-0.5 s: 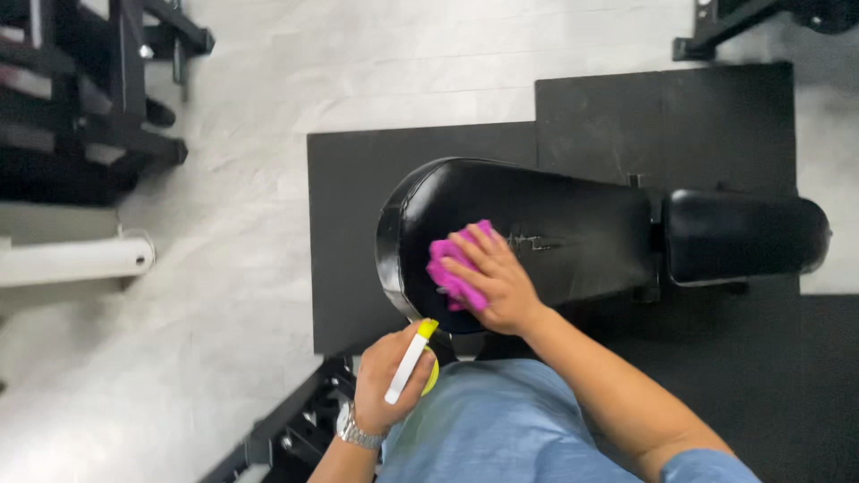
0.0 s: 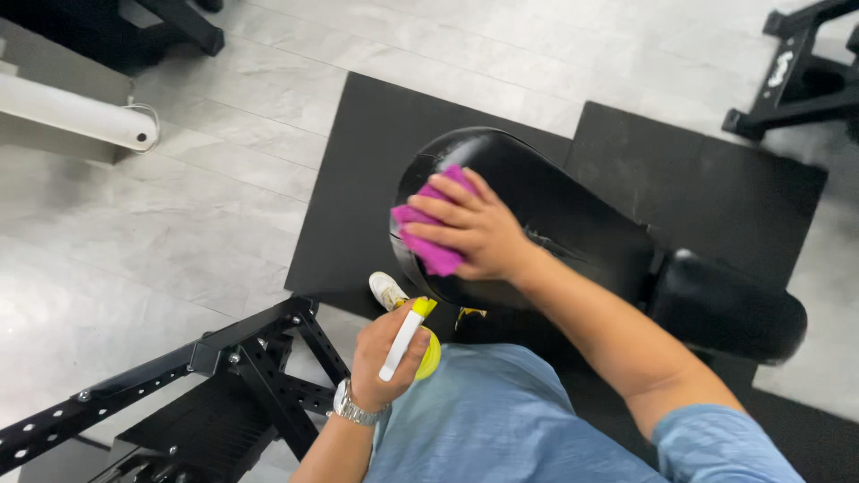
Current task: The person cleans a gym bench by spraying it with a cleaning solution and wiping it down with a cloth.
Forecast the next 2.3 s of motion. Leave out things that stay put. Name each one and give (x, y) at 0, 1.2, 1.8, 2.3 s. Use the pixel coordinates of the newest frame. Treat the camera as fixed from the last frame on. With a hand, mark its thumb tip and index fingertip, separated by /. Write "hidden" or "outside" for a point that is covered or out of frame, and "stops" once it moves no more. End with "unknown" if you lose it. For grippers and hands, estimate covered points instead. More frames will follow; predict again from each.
magenta cleaning cloth: (434, 221) (423, 179) (427, 178) (465, 132)
yellow and white spray bottle: (412, 342) (354, 320) (348, 321) (365, 317)
left hand: (423, 339)/(425, 312) (367, 323)/(378, 298) (363, 316)/(367, 288) (381, 312)/(378, 285)
right hand: (433, 267)/(410, 235) (416, 201)/(410, 176) (419, 195)/(420, 190) (463, 141)/(458, 126)

